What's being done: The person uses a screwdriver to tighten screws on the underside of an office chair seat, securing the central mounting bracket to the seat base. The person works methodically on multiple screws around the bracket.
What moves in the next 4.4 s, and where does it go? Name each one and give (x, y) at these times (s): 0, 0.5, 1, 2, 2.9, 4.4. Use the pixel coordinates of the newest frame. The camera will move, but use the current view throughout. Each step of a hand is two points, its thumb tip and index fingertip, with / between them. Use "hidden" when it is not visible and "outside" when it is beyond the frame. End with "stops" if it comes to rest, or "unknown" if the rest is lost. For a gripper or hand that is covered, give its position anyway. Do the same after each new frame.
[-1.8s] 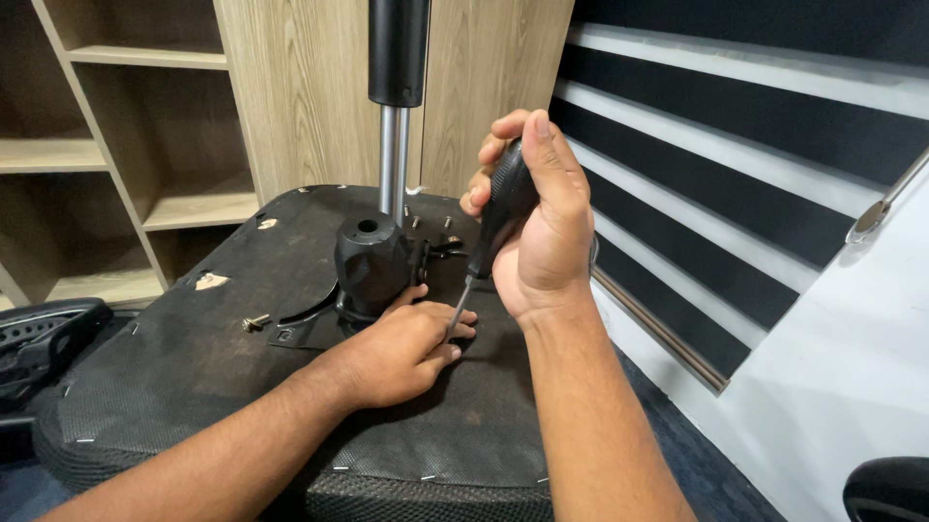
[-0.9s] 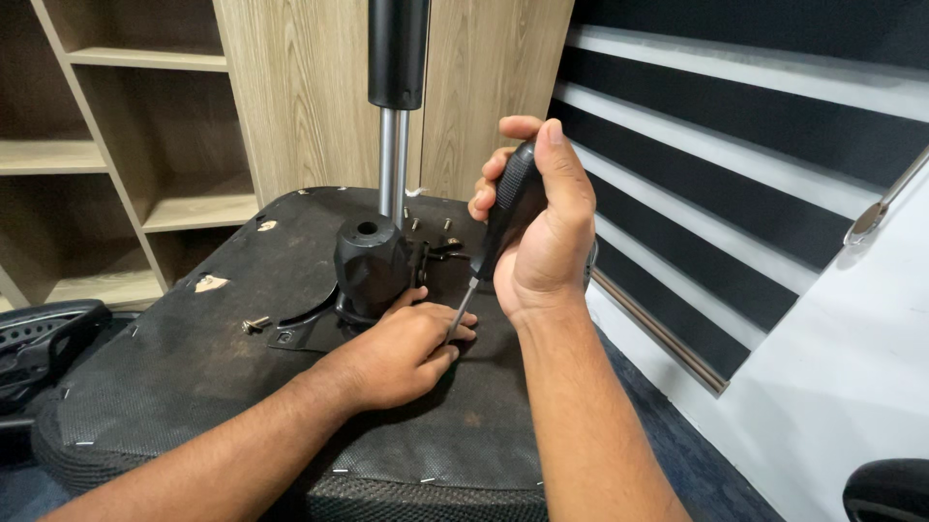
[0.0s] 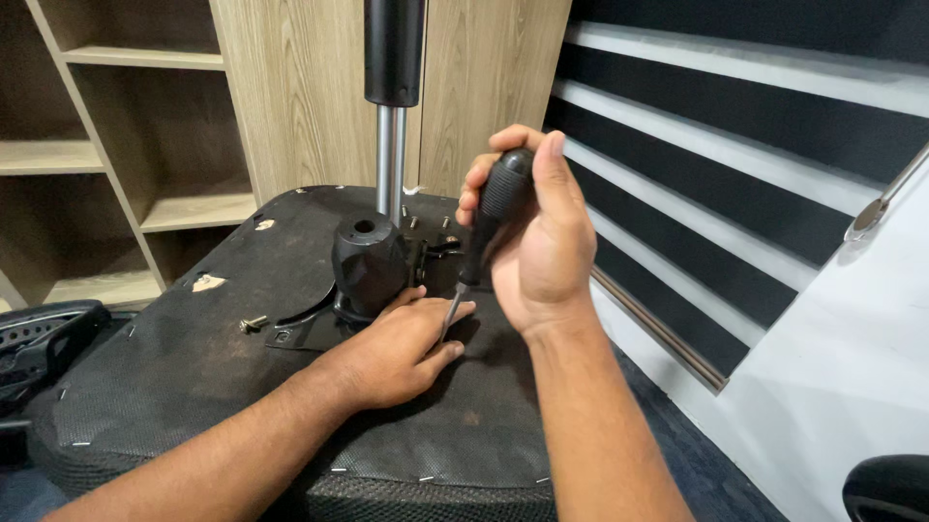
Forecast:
black-handled screwdriver: (483, 239) (471, 232) (479, 225) (472, 227) (464, 230) (481, 235)
right hand: (561, 140)/(501, 154) (538, 111)/(477, 130) (544, 101)/(494, 125) (527, 102)/(473, 124) (518, 115)/(463, 121) (526, 125)/(482, 133)

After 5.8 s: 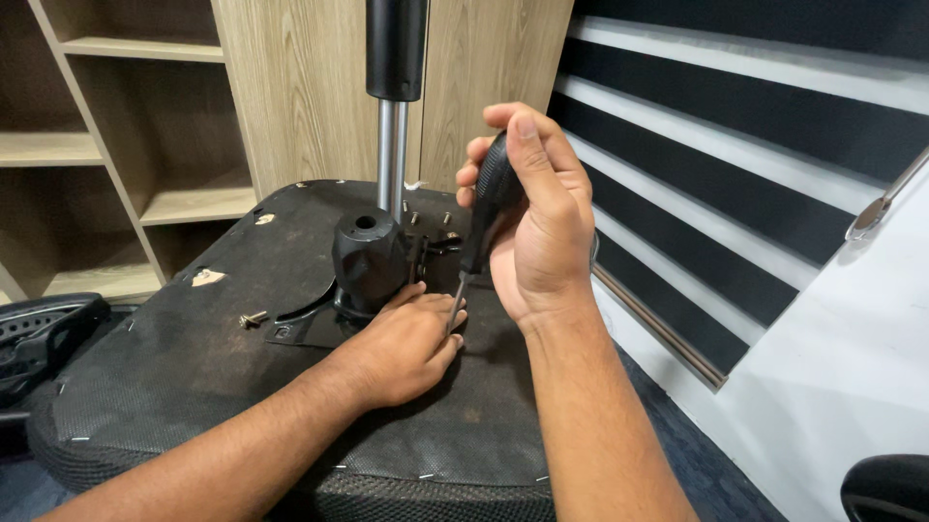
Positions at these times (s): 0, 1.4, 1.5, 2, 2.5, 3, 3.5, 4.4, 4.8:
right hand: (527, 120)/(491, 122) (529, 124)/(498, 137) (552, 126)/(503, 135) (547, 117)/(522, 139) (513, 123)/(499, 134) (533, 121)/(495, 127) (503, 121)/(477, 122) (533, 111)/(487, 127) (472, 127)/(475, 126)

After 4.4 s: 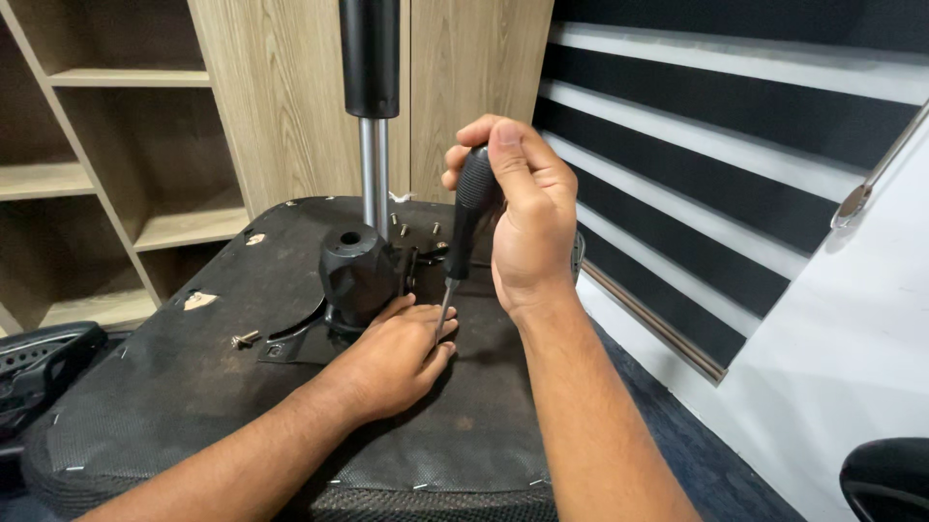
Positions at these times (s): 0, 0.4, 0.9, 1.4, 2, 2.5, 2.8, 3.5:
right hand: (505, 122)/(462, 140) (448, 140)/(452, 139) (469, 134)/(455, 141) (479, 132)/(453, 127) (482, 136)/(460, 137) (458, 145)/(464, 142) (491, 144)/(466, 135) (514, 142)/(477, 140)

